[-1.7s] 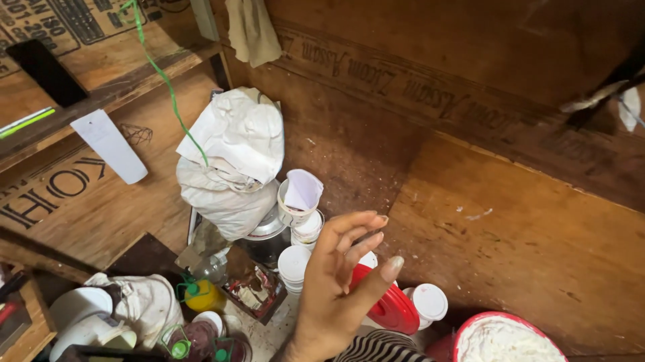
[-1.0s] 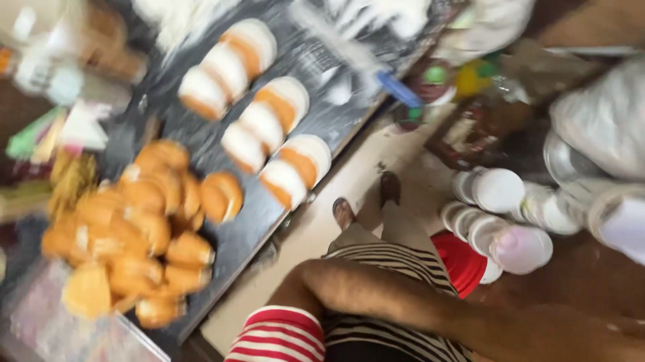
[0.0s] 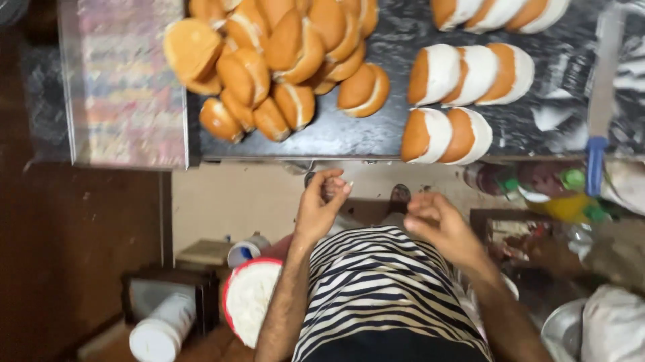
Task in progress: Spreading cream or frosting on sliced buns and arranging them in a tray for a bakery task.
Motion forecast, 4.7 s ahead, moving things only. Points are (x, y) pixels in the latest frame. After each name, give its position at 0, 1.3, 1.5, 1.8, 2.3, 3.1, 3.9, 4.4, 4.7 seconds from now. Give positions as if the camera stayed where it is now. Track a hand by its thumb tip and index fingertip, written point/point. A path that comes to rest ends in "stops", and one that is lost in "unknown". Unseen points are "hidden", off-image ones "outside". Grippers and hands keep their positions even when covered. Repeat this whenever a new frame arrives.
white-frosted bun: (426, 136) (343, 87) (323, 76) (122, 59) (101, 17) (109, 36) stops
white-frosted bun: (433, 74) (304, 93) (181, 126) (109, 139) (115, 140) (171, 54) (195, 47) (190, 41) (191, 33)
round dark grey cake turntable: (25, 18) (25, 18) (25, 18) (25, 18) (25, 18) (25, 18) (34, 8) (70, 8) (70, 8)
left hand: (349, 188)/(342, 173) (277, 110)/(269, 66) (154, 135)/(138, 107) (71, 140)/(56, 127) (59, 136)/(55, 122) (53, 78)/(38, 64) (19, 39)/outside (80, 37)/(91, 35) (33, 59)/(42, 58)

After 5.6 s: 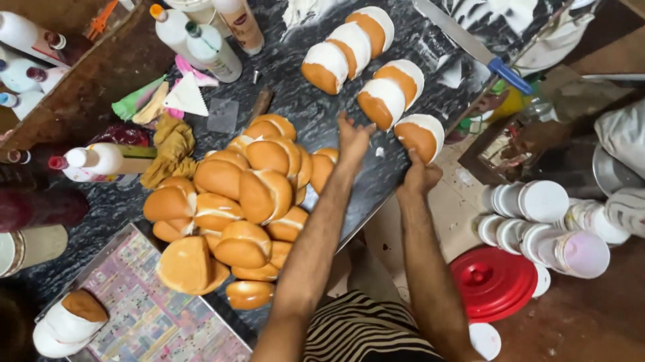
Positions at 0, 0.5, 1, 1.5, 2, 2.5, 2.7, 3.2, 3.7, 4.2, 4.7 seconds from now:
white-frosted bun: (419, 138) (432, 142) (233, 252) (17, 347) outside stops
white-frosted bun: (381, 103) (369, 116) (180, 339) outside outside (39, 350) (49, 342) stops
white-frosted bun: (401, 81) (401, 81) (401, 81) (401, 81) (401, 81) (401, 81) (401, 81) (401, 81) (401, 81) (382, 107) (361, 109)
white-frosted bun: (326, 67) (326, 67) (326, 67) (326, 67) (326, 67) (326, 67) (326, 67) (326, 67) (326, 67) (309, 95) (220, 140)
left hand: (374, 127)/(344, 112) (373, 130)/(352, 113) outside/(167, 329) outside outside outside outside outside (253, 270)/(244, 246) (309, 103)/(274, 105) (225, 177)/(209, 150)
right hand: (413, 148)/(414, 149) (429, 146)/(434, 146) (258, 236)/(244, 216) (44, 318)/(43, 315) (46, 334)/(53, 315) (45, 342)/(43, 332) (48, 334)/(50, 321) (47, 350)/(41, 345) (382, 140)/(407, 146) (387, 110)/(388, 124) (395, 123)/(375, 110)

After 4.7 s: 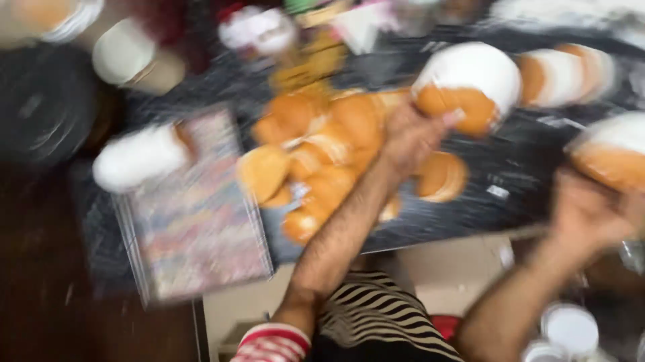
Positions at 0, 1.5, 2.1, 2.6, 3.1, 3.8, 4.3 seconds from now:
white-frosted bun: (611, 153) (212, 136) stops
white-frosted bun: (467, 88) (224, 173) (254, 132) (248, 132) (237, 141) stops
white-frosted bun: (549, 78) (549, 78) (549, 78) (549, 78) (549, 78) (609, 103) (468, 184)
left hand: (451, 123)/(445, 91) (205, 197)/(192, 180) (138, 261)/(125, 254) (159, 247)/(154, 239) (147, 259)/(124, 259) (307, 227)/(300, 214) (316, 224)/(359, 189)
right hand: (635, 192)/(616, 164) (223, 181)/(228, 169) (240, 130)/(252, 120) (239, 144)/(229, 127) (275, 177)/(256, 156) (571, 113)/(614, 134) (498, 196)/(497, 162)

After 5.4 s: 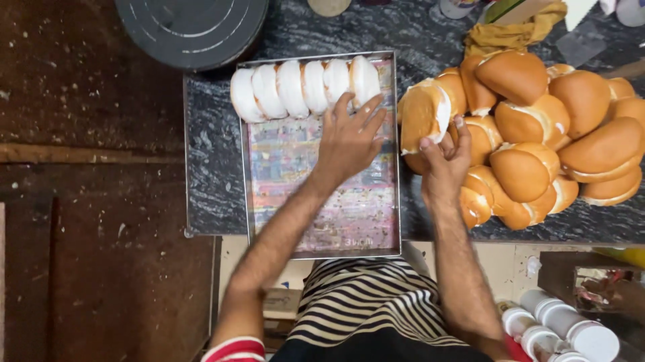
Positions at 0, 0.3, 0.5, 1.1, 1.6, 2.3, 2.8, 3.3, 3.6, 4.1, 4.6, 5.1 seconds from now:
white-frosted bun: (364, 79) hidden hidden hidden (375, 83) (378, 59) stops
white-frosted bun: (424, 117) (426, 81) (410, 70) (402, 71) (397, 78) (393, 79) (410, 53) stops
left hand: (383, 143)/(382, 110) (378, 118)/(378, 76) (370, 116)/(370, 74) (368, 115)/(369, 75) (382, 115)/(387, 66) (375, 125)/(385, 104) (377, 136)/(380, 124) (644, 268)/outside outside outside outside outside
right hand: (424, 142)/(456, 116) (419, 104)/(461, 87) (402, 93)/(450, 74) (392, 91)/(440, 71) (389, 93)/(439, 73) (394, 100)/(441, 76) (434, 123)/(492, 101) outside outside outside outside outside

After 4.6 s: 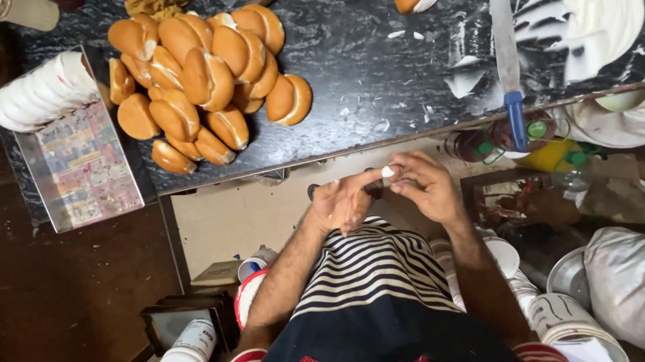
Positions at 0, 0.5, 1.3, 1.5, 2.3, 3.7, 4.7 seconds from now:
golden cream-filled bun: (288, 100) (288, 100) (291, 125) (296, 133) (361, 128) (381, 72) (421, 69)
blue-handled palette knife: (509, 70) (509, 70) (530, 77) (565, 83) (498, 98) (446, 97) (479, 116)
left hand: (339, 184)/(392, 170) (292, 146)/(337, 132) (301, 135)/(279, 124) (284, 141)/(292, 123) (351, 126)/(350, 112) (398, 95)/(375, 62) (432, 92)/(414, 61)
right hand: (397, 185)/(395, 154) (417, 158)/(409, 144) (518, 131)/(536, 106) (532, 135)/(552, 104) (507, 137)/(513, 121) (450, 158)/(451, 124) (490, 168)/(500, 135)

